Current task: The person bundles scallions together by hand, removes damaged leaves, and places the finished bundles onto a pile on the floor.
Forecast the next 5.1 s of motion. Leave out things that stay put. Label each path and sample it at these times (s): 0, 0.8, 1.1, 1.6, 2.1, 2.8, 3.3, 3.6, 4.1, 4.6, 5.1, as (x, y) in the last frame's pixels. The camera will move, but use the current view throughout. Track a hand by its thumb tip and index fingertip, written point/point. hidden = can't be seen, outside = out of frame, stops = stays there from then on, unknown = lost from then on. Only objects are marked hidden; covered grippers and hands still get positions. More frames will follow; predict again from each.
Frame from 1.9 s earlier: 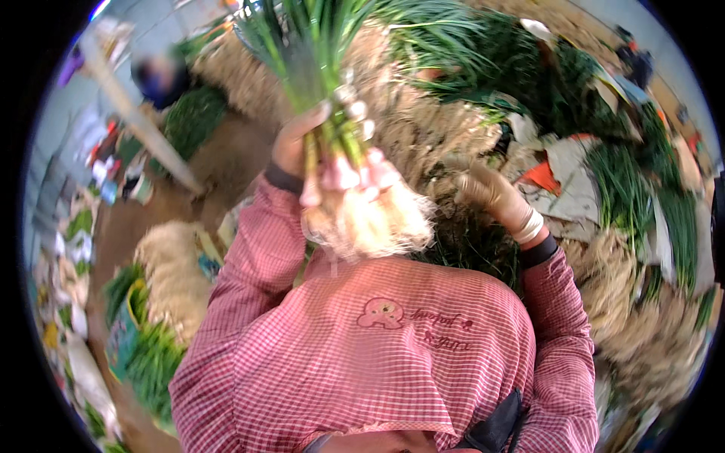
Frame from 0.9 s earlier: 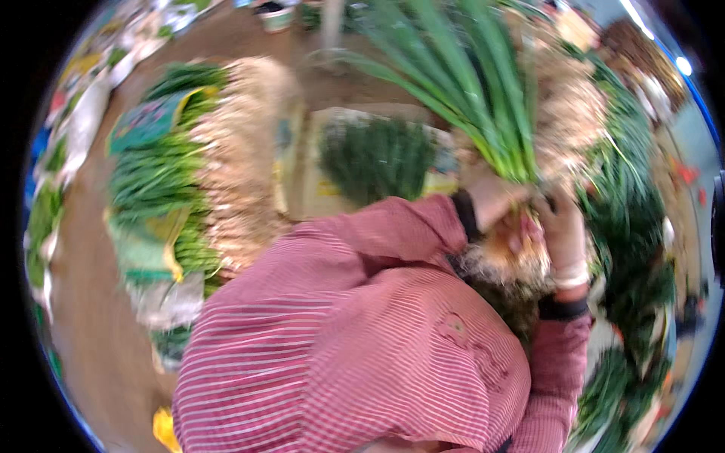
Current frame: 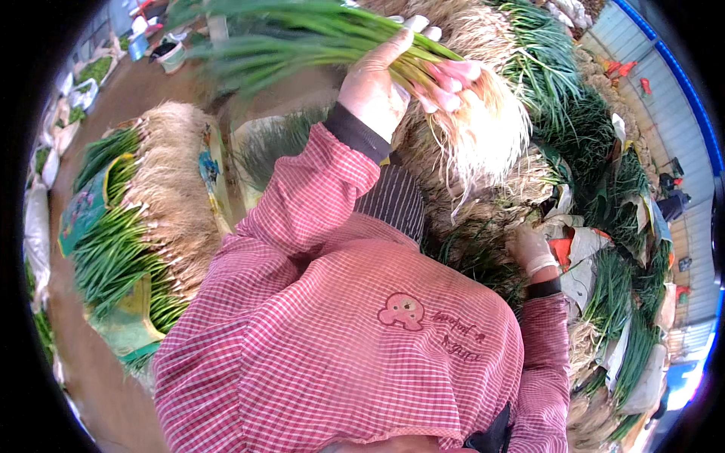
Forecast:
large tied scallion bundle: (374, 48) (199, 79) (59, 232) (85, 232) (86, 193) (76, 177) (90, 201) (87, 205) (104, 185) (113, 189) (113, 189)
left hand: (404, 35)/(418, 26) (266, 24)/(257, 17) (120, 151)/(126, 141) (100, 193)/(103, 189) (93, 180)/(97, 179) (88, 158)/(93, 155) (103, 185)/(111, 181) (118, 196)/(120, 203) (107, 185)/(94, 190) (125, 192)/(114, 192) (118, 187)/(112, 197)
right hand: (505, 237)/(509, 223) (463, 184)/(459, 188) (486, 218)/(486, 221) (508, 209)/(502, 210) (500, 210)/(497, 210) (498, 215)/(493, 216) (494, 224)/(491, 226) (495, 237)/(490, 236) (486, 249)/(480, 249) (477, 257)/(473, 259) (482, 255)/(481, 257)

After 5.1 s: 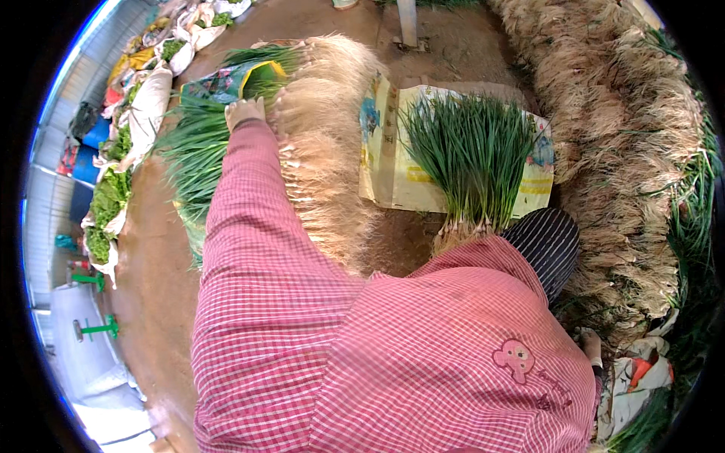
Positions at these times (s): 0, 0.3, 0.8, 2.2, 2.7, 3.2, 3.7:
left hand: (263, 98)/(254, 105) (263, 96)/(240, 90) (330, 82)/(333, 79) (285, 73)/(289, 65) (323, 92)/(326, 89) (322, 107)/(326, 102) (305, 84)/(309, 79)
right hand: (581, 332)/(579, 333) (575, 337)/(578, 337) (573, 343)/(576, 341) (562, 345)/(564, 343) (564, 347)/(569, 342) (561, 346)/(564, 343) (558, 352)/(559, 342)

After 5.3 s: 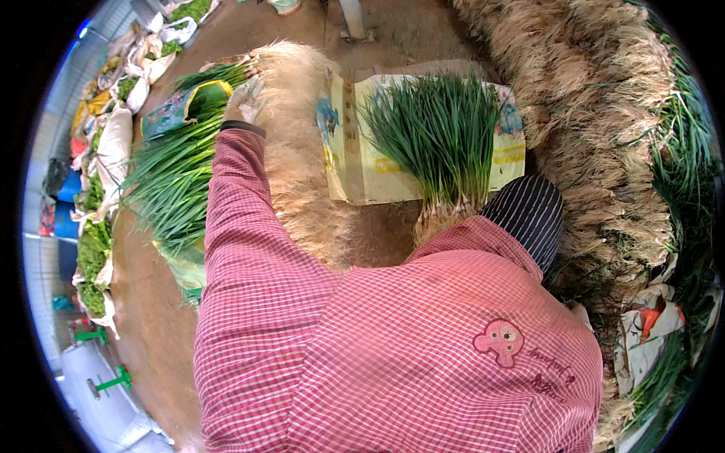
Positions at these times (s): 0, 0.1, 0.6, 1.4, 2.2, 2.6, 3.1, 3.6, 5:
small bunch of loose scallions: hidden hidden hidden hidden hidden hidden (641, 398) (622, 343) (632, 323)
left hand: (246, 87)/(252, 79) (245, 84)/(251, 77) (596, 226)/(604, 221) (205, 140)/(196, 139) (340, 44)/(340, 37) (585, 322)/(596, 324) (616, 350)/(612, 351) (605, 350)/(604, 351) (620, 337)/(616, 339)
right hand: (561, 309)/(564, 311) (562, 309)/(565, 310) (573, 302)/(572, 296) (577, 308)/(578, 305) (591, 327)/(593, 325) (578, 358)/(582, 354) (626, 390)/(623, 398) (617, 351)/(615, 354) (611, 357)/(606, 362)

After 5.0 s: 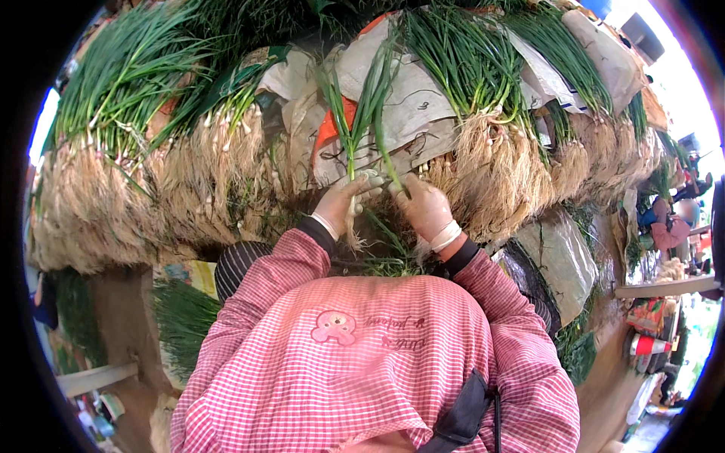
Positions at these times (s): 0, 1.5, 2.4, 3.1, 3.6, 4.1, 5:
small bunch of loose scallions: (350, 153) (320, 174) (331, 176) (303, 159) (335, 175) (330, 176) (325, 168)
left hand: (365, 176)/(374, 175) (343, 197)/(342, 195) (337, 199)/(353, 187) (325, 179)/(343, 161) (360, 192)/(370, 199) (352, 190)/(360, 190) (346, 192)/(358, 185)
right hand: (392, 191)/(405, 188) (350, 174)/(358, 172) (411, 160)/(408, 161) (414, 141)/(433, 139) (392, 219)/(401, 217) (390, 260)/(391, 257) (486, 137)/(493, 141)

